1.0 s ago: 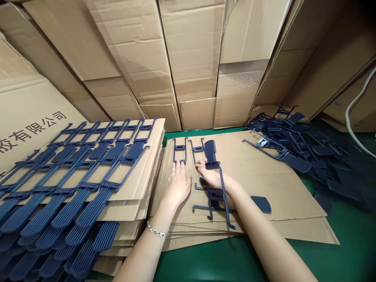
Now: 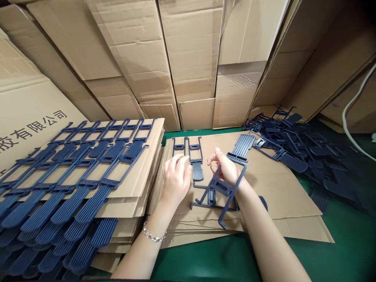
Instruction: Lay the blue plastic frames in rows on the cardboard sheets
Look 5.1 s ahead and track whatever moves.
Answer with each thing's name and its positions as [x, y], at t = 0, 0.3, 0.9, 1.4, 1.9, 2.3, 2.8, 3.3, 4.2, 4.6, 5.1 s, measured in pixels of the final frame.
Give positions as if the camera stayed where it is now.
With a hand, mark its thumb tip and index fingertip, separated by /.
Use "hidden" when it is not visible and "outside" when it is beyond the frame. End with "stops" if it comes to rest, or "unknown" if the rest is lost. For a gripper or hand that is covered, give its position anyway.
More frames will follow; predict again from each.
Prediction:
blue plastic frame with ribbed paddle: [230, 201] [230, 201] [247, 209] [239, 175] [218, 155] [212, 156] stops
blue plastic frame with ribbed paddle: [229, 177] [221, 168] [164, 152] [173, 148] [174, 148] [180, 149] [185, 151] [196, 157] [238, 159] [232, 157] [228, 155]
left hand: [189, 168]/[189, 158] [219, 204]/[205, 161] [179, 166]/[178, 153] [180, 168]/[177, 159] [180, 166]/[175, 159] [184, 168]/[177, 159] [186, 169]/[179, 159] [181, 172]/[180, 157] [209, 195]/[204, 202] [210, 209]/[203, 201] [210, 209]/[204, 200]
right hand: [214, 150]/[209, 165] [202, 153]/[205, 167] [272, 215]/[261, 203] [258, 190]/[252, 176] [218, 164]/[221, 162] [214, 163]/[216, 161] [213, 165]/[215, 163] [221, 161]/[218, 142] [238, 170]/[248, 174] [231, 167]/[241, 169] [226, 161]/[237, 163]

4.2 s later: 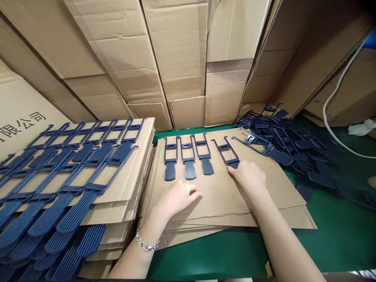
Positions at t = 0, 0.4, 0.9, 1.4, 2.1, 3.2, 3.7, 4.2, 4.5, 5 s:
blue plastic frame with ribbed paddle: [229, 156] [223, 155] [219, 153] stops
bunch of blue plastic frames: [264, 147] [264, 147] [264, 147] [264, 147] [257, 127] [302, 85] [341, 102] [375, 77] outside outside
left hand: [201, 194]/[196, 201] [202, 208]/[195, 200] [202, 207]/[196, 200] [202, 208]/[195, 198] [202, 208]/[196, 198] [201, 204]/[195, 195] [201, 194]/[194, 190] stops
right hand: [230, 167]/[240, 171] [223, 164]/[233, 166] [218, 159]/[229, 160] [266, 147]/[259, 133] [264, 133]/[262, 132] [290, 107]/[300, 104] [312, 115]/[324, 114] [320, 111]/[330, 104] [329, 109]/[343, 98] [344, 103]/[369, 95]

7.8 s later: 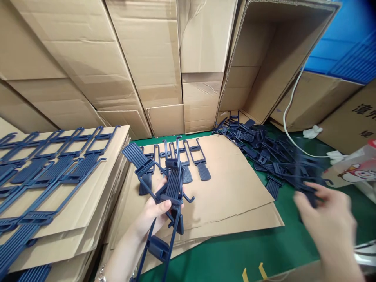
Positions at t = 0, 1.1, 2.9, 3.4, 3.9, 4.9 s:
left hand: [173, 201]/[171, 176] [167, 198]/[166, 175] [167, 200]/[164, 178] [164, 200]/[165, 178] [165, 201]/[163, 179] [163, 203]/[167, 181]

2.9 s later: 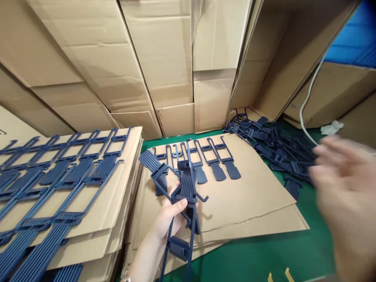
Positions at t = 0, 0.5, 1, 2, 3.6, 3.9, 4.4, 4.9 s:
bunch of blue plastic frames: [181, 194] [179, 192] [179, 192] [180, 196] [183, 194] [180, 194] [174, 188] [174, 189]
blue plastic frame with ribbed paddle: hidden hidden hidden hidden hidden [251, 132] [261, 112] [271, 133]
left hand: [188, 199]/[181, 176] [186, 199]/[182, 177] [186, 199]/[180, 177] [186, 201]/[185, 179] [188, 199]/[183, 179] [183, 202]/[185, 187] [180, 195]/[173, 176] [181, 194]/[175, 174]

